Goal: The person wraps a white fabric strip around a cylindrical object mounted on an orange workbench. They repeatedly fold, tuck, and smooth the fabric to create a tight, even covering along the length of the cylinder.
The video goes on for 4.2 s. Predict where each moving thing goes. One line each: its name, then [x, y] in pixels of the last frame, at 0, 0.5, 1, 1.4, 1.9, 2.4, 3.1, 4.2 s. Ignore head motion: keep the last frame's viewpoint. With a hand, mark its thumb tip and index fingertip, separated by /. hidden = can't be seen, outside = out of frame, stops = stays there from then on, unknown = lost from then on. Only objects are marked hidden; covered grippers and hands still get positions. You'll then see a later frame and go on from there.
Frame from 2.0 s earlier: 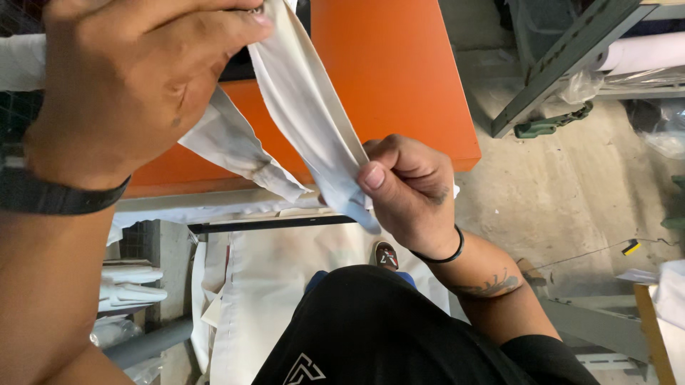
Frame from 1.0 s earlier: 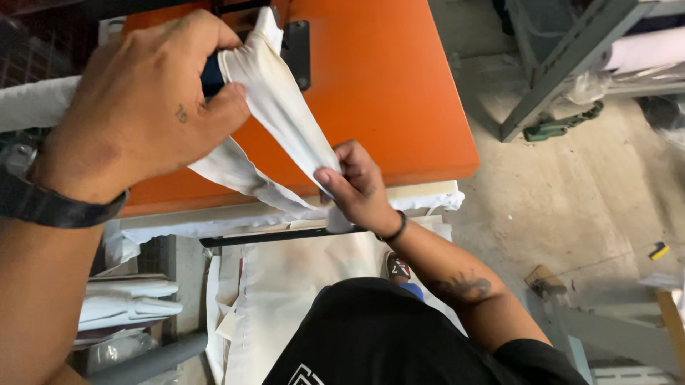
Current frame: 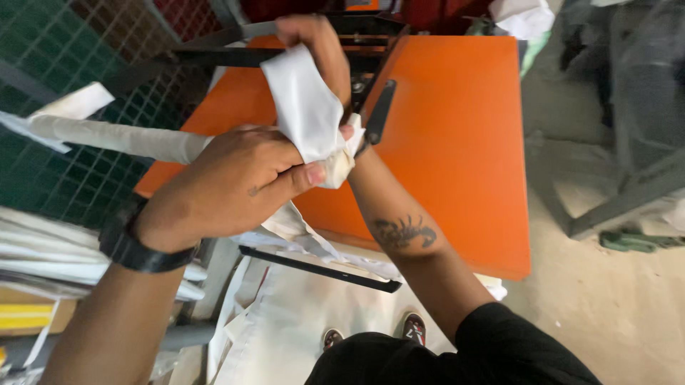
short white fabric strip: [305, 112] [374, 131] [356, 179] [352, 205] [334, 221] [343, 181] [316, 167] [331, 125]
left hand: [323, 177]/[313, 172] [357, 204]/[360, 184] [353, 284]/[361, 264] [334, 178]/[325, 129] [311, 177]/[318, 141] [334, 163]/[294, 172] [333, 194]/[329, 161] [332, 133]/[301, 66]
right hand: [280, 79]/[291, 50] [394, 172]/[370, 172] [368, 187]/[345, 196] [347, 222]/[353, 216] [343, 251]/[346, 246] [372, 181]/[370, 189] [275, 162]/[275, 144] [445, 126]/[420, 93]

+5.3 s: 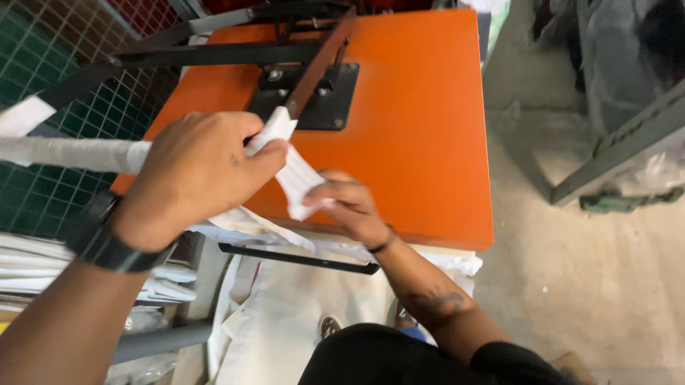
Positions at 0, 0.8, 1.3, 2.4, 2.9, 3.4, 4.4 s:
short white fabric strip: [294, 176] [262, 176] [243, 132] [251, 113] [279, 129] [263, 128] [275, 122]
left hand: [285, 145]/[250, 164] [270, 161]/[243, 170] [246, 131]/[209, 102] [269, 140]/[226, 72] [270, 149]/[270, 130] [288, 128]/[250, 122] [285, 174]/[262, 105]
right hand: [322, 202]/[309, 202] [267, 195]/[265, 187] [216, 132]/[212, 104] [244, 85]/[237, 81] [289, 112]/[294, 113] [285, 147]/[280, 129] [291, 144]/[260, 93]

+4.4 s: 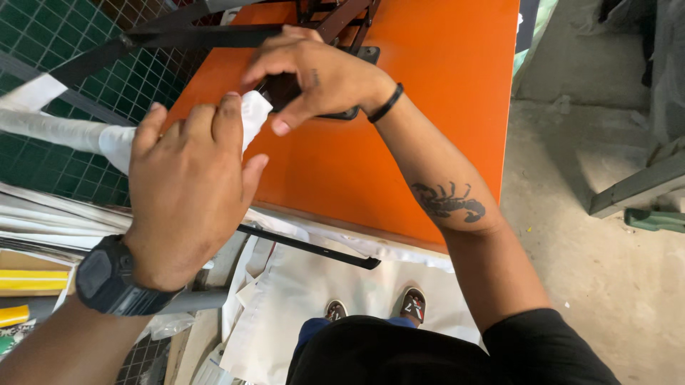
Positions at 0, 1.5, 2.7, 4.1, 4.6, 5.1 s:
short white fabric strip: [253, 113] [177, 74] [57, 76] [61, 99] stops
long white fabric strip: [118, 148] [228, 141] outside outside outside outside
left hand: [263, 167]/[237, 95] [197, 195]/[219, 166] outside outside outside outside/[121, 6]
right hand: [279, 134]/[249, 79] [254, 68]/[263, 44] [201, 127]/[241, 41] outside unknown

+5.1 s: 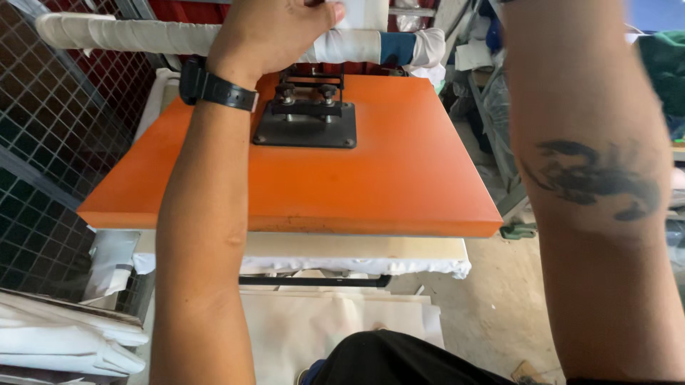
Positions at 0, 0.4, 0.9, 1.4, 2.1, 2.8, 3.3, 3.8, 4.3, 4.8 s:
long white fabric strip: [359, 21] [355, 158] [360, 73] [344, 73] [358, 30] [369, 11] [471, 27] [371, 75] [369, 70] [376, 106]
left hand: [338, 8]/[321, 19] [356, 28]/[337, 30] [333, 48]/[344, 43] [327, 69]/[331, 43] [360, 23]/[370, 18] outside outside/[372, 26] [391, 31]/[374, 79] [386, 55]/[390, 47] [374, 50]/[385, 25]

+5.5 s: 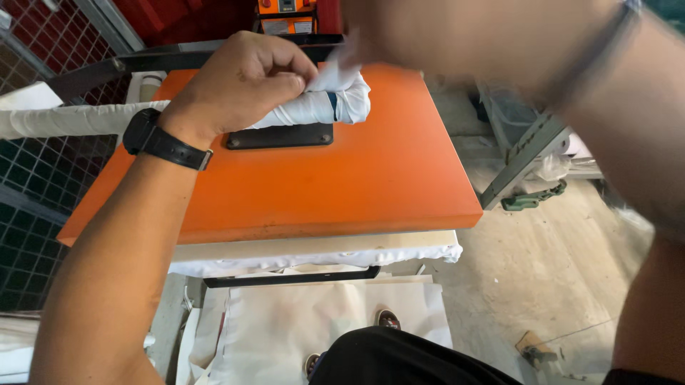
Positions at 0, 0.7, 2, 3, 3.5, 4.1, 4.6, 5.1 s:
long white fabric strip: [330, 83] [333, 128] [389, 68] [325, 101] [328, 148] [308, 143] [304, 123] [306, 99]
left hand: [308, 79]/[313, 84] [350, 113]/[321, 141] [342, 93]/[354, 68] [331, 90]/[334, 86] [300, 169]/[307, 169] [302, 135]/[303, 130] [297, 134]/[302, 136] [311, 135]/[301, 99]
right hand: [344, 63]/[355, 64] [350, 109]/[345, 112] [433, 39]/[422, 47] [369, 65]/[373, 52] [331, 175]/[332, 175] [356, 146]/[350, 137] [342, 85]/[340, 73] [305, 74]/[298, 71]

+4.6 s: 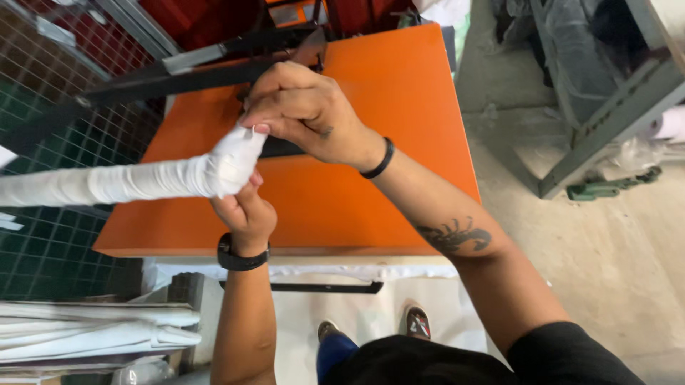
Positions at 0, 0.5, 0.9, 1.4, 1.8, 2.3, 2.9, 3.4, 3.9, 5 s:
long white fabric strip: [230, 171] [233, 141] [256, 164] [284, 173] [277, 184] [276, 191] [277, 185] [244, 196] [235, 198] [234, 193]
left hand: [241, 174]/[253, 171] [245, 181]/[231, 139] [267, 180]/[284, 159] [291, 189]/[296, 181] [295, 198]/[290, 177] [282, 192]/[264, 154] [264, 194]/[271, 177] [244, 195]/[250, 183] [247, 233]/[240, 219] [228, 233]/[236, 204]
right hand: [253, 132]/[244, 121] [225, 114]/[216, 112] [246, 151]/[254, 148] [258, 234]/[280, 197] [249, 209]/[258, 202] [283, 209]/[276, 197] [292, 211]/[286, 196] [267, 212]/[270, 200] [253, 209]/[246, 193] [252, 206]/[255, 193]

